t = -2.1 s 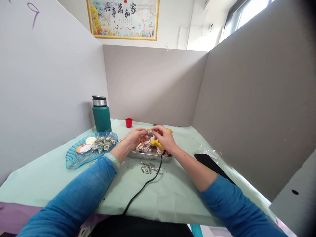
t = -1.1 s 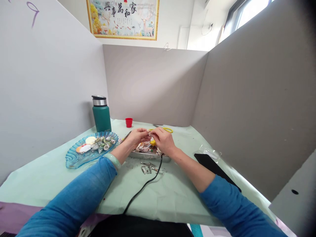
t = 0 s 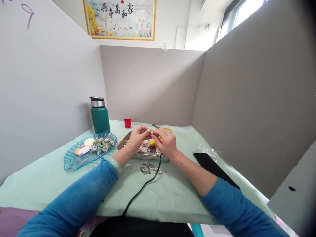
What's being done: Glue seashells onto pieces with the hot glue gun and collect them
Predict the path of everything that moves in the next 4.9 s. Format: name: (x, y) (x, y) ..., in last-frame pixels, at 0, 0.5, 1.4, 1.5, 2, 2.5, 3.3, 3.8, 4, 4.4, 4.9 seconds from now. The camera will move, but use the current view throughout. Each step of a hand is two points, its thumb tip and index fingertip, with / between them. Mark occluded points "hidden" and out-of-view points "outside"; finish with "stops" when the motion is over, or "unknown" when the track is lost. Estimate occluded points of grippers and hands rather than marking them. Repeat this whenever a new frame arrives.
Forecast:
left hand: (152, 131)/(148, 130) (152, 130)/(148, 131) (152, 130)/(149, 130) (152, 130)/(148, 130) (152, 133)/(150, 132) (152, 132)/(151, 131) (153, 135)/(153, 136) (153, 135)/(153, 136) (150, 130)/(153, 134) (152, 133)/(151, 133) (151, 131)/(149, 133)

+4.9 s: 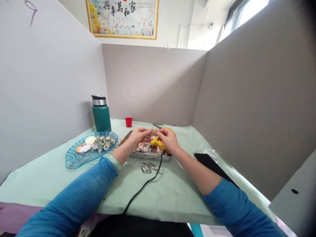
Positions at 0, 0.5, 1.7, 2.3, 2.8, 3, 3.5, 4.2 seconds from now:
left hand: (153, 130)/(151, 132) (154, 133)/(153, 132) (155, 135)/(152, 133) (155, 132)/(152, 136) (157, 138)/(155, 135) (157, 136)/(155, 134) (157, 136)/(155, 136) (157, 137)/(155, 138)

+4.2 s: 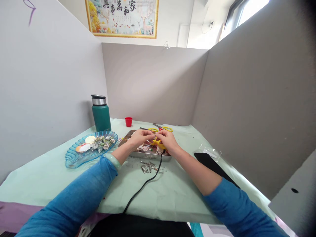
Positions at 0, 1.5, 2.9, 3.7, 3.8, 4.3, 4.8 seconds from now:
yellow hot glue gun: (158, 143) (158, 143) (155, 142) (163, 122) (167, 122) (162, 131) (160, 132)
small metal clip with seashells: (155, 135) (155, 135) (150, 132) (147, 131) stops
left hand: (157, 136)/(155, 138) (156, 136)/(154, 137) (152, 132)/(149, 132) (148, 131)/(144, 131) (149, 131)/(145, 131) (147, 130)/(145, 130) (146, 130)/(145, 130)
right hand: (156, 134)/(156, 136) (156, 135)/(156, 136) (157, 140)/(156, 141) (163, 125)/(164, 125) (165, 125)/(166, 127) (156, 134)/(157, 140) (155, 136)/(155, 140)

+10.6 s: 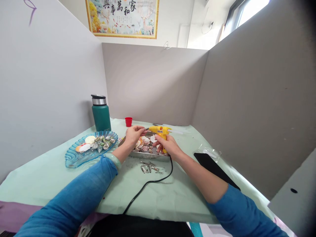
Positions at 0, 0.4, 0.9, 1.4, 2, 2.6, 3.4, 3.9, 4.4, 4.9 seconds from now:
yellow hot glue gun: (161, 132) (162, 132) (161, 132) (161, 132) (161, 131) (161, 147) (158, 147) stops
right hand: (155, 135)/(155, 138) (156, 135)/(156, 137) (156, 135)/(156, 138) (155, 136)/(154, 138) (156, 136)/(157, 139) (159, 142)/(160, 141) (150, 135)/(149, 134) (153, 129)/(152, 130) (153, 127)/(155, 128) (153, 130)/(152, 131)

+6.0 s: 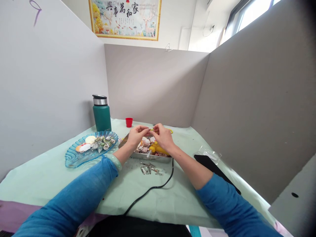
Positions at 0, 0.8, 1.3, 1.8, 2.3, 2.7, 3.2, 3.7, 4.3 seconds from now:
yellow hot glue gun: (157, 149) (156, 148) (165, 127) (167, 130) (157, 139) (165, 131) (164, 132) stops
right hand: (151, 131)/(153, 129) (157, 155)/(161, 147) (163, 132)/(166, 136) (162, 135)/(163, 135) (161, 148)/(161, 140) (162, 140)/(163, 137) (159, 137)/(159, 138) stops

